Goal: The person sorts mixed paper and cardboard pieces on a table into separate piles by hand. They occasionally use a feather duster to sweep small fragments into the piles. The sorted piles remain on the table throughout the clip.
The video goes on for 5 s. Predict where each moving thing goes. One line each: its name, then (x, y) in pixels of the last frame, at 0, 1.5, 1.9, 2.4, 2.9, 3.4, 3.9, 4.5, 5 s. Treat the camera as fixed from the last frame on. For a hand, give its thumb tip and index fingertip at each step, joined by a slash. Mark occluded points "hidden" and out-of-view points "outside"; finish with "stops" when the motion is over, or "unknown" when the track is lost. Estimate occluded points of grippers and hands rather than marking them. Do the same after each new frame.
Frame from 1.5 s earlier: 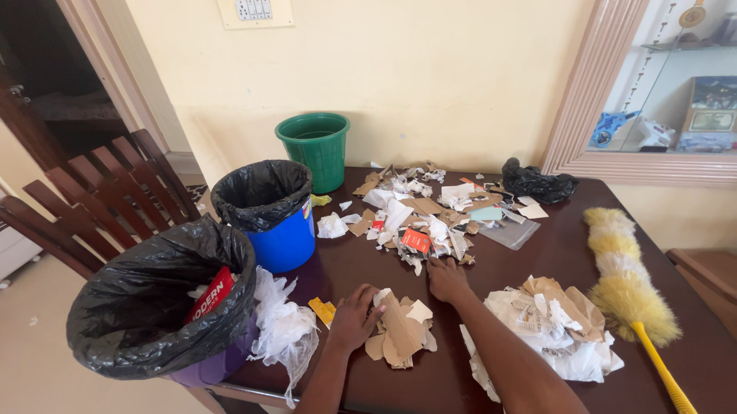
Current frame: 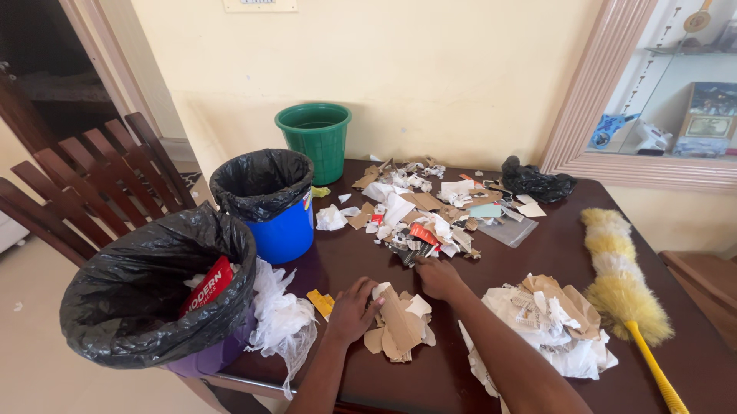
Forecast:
large cardboard piece with white corner: hidden (437, 235) (431, 244) (394, 265) (380, 256) (379, 257) (379, 256) (385, 251) (402, 279)
crumpled white paper scrap: hidden (453, 227) (449, 240) (415, 258) (403, 258) (480, 255) (545, 293) hidden hidden
left hand: (382, 300)/(375, 286) (390, 312)/(376, 284) (390, 314)/(377, 284) (394, 312)/(382, 274) (390, 307)/(377, 272) (390, 305)/(373, 270) (388, 303)/(373, 269) (388, 307)/(374, 264) (369, 293)/(383, 281)
right hand: (429, 279)/(418, 269) (455, 239)/(457, 235) (447, 250)/(452, 234) (417, 266)/(416, 260) (411, 267)/(407, 262) (490, 264)/(491, 255) (547, 298)/(545, 287) (450, 294)/(447, 275) (420, 289)/(425, 274)

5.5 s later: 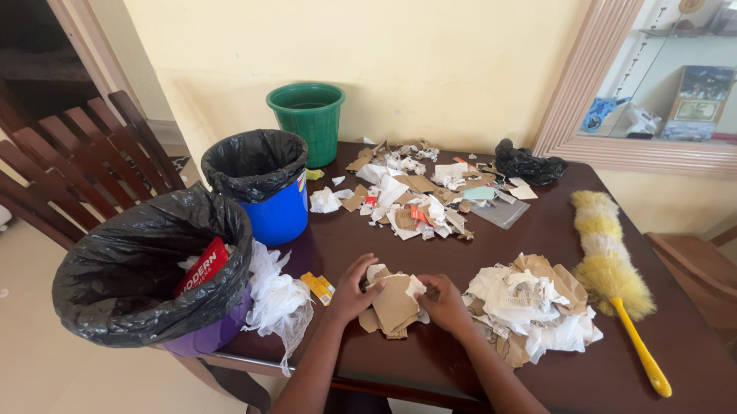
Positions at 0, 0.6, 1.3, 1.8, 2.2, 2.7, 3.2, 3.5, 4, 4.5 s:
small grey-brown cardboard scrap: hidden hidden hidden (420, 248) (420, 248) (405, 255) (395, 252) stops
torn white and grey paper scrap: hidden hidden hidden hidden (421, 245) (418, 245) (415, 245) (409, 244) (385, 252) (377, 252)
right hand: (417, 296)/(421, 279) (436, 255)/(449, 227) (422, 255)/(431, 243) (439, 251)/(433, 220) (429, 252)/(420, 234) (406, 262)/(407, 252) (429, 237)/(428, 236) (432, 243)/(433, 241) (401, 251)/(401, 248) (400, 250)/(398, 245)

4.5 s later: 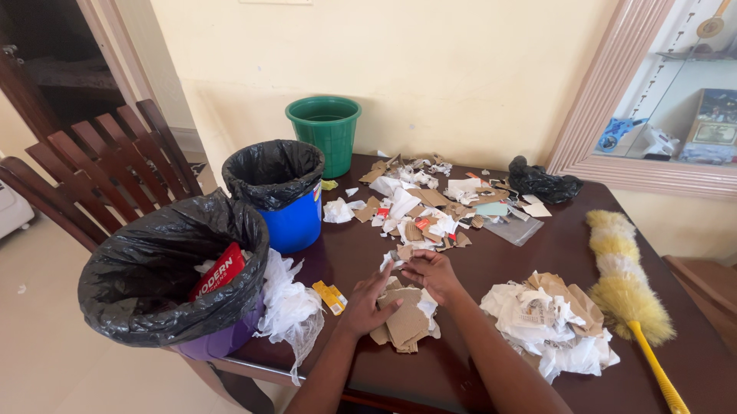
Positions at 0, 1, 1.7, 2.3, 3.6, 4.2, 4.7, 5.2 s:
torn white and grey paper scrap: (390, 261) (376, 275) (401, 292) (407, 296) (552, 300) (551, 298) hidden hidden
left hand: (401, 301)/(389, 259) (374, 274)/(367, 260) (399, 296)/(396, 284) (411, 302)/(408, 290) (377, 307)/(371, 292) (378, 310)/(372, 297) stops
right hand: (413, 261)/(411, 256) (520, 299)/(516, 292) (517, 351)/(509, 334) (488, 356)/(491, 336) (565, 305)/(571, 296) (569, 284)/(576, 276) (544, 308)/(557, 296) (561, 303)/(567, 296)

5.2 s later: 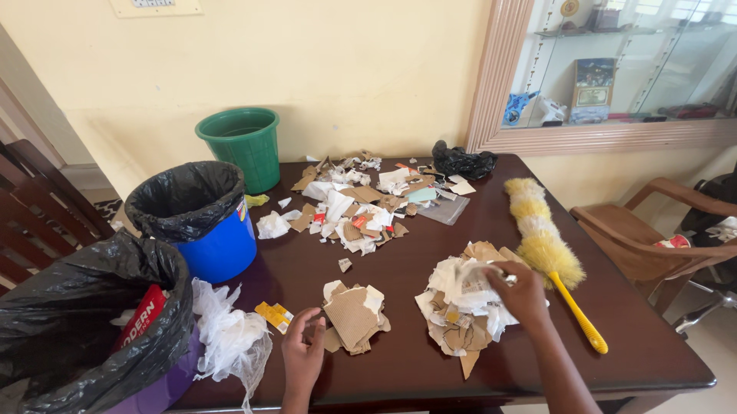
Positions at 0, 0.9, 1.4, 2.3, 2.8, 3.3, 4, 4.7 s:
small grey-brown cardboard scrap: (344, 265) (344, 265) (344, 265) (330, 259) (351, 282) (391, 290) hidden hidden
left hand: (322, 321)/(318, 310) (323, 321)/(318, 310) (324, 315)/(318, 303) (333, 261)/(331, 255) (349, 284)/(345, 275) (342, 288)/(340, 277) (327, 293)/(318, 279) (325, 295)/(318, 285)
right hand: (486, 272)/(490, 264) (501, 264)/(502, 249) (442, 300)/(443, 284) (428, 313)/(427, 306) (380, 304)/(379, 283) (402, 293)/(402, 288) (474, 307)/(477, 296) (391, 287)/(393, 268)

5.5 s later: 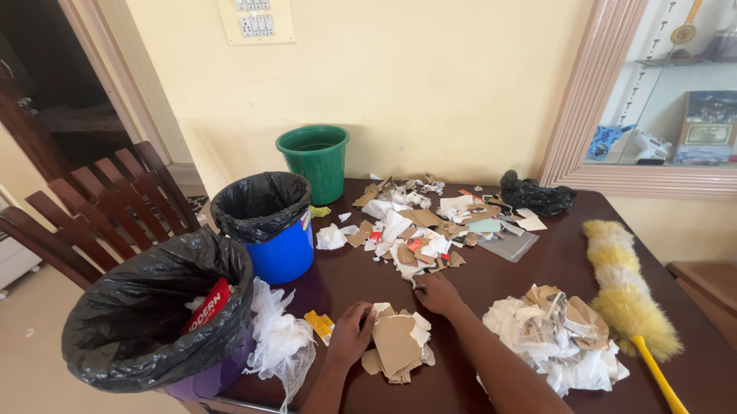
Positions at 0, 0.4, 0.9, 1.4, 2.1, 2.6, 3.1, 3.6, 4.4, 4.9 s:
small white paper scrap: (413, 278) (421, 282) (423, 279) (442, 278) (441, 295) (433, 296) (448, 293) (451, 291) (473, 288) (568, 305)
small brown cardboard piece: (407, 255) (407, 255) (407, 255) (426, 265) (422, 294) (421, 287) (429, 289) stops
right hand: (417, 292)/(414, 277) (427, 286)/(425, 274) (425, 285)/(426, 268) (439, 270)/(438, 263) (429, 309)/(433, 285) (430, 304)/(422, 276) (450, 285)/(441, 281) (452, 290)/(451, 282) (480, 293)/(478, 285) (560, 305)/(565, 295)

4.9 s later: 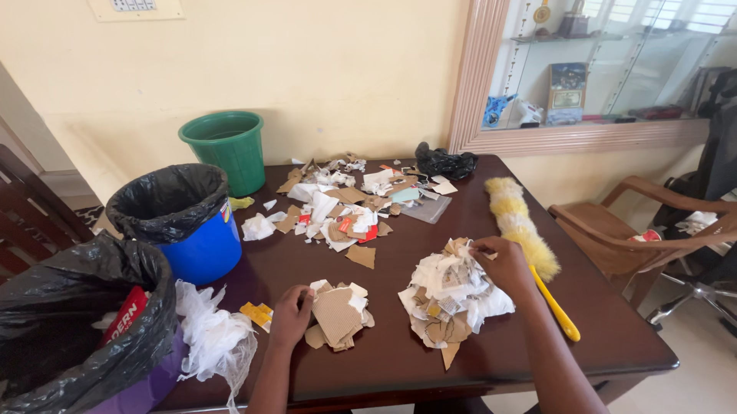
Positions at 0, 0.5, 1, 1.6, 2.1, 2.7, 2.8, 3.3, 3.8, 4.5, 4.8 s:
small white paper scrap: (477, 251) (488, 261) (516, 289) (503, 297) hidden hidden hidden hidden hidden hidden hidden
small brown cardboard piece: (362, 256) (362, 256) (362, 256) (362, 256) (358, 258) (353, 259) (353, 262) (377, 246) (409, 262) (492, 309) (489, 309)
right hand: (471, 252)/(474, 244) (479, 263)/(480, 251) (498, 281)/(501, 273) (486, 285)/(497, 273) (371, 275)/(370, 256) (365, 261)/(359, 254) (367, 259)/(360, 257) (380, 251)/(379, 248) (416, 273)/(416, 264) (506, 330)/(500, 310) (499, 321)/(505, 308)

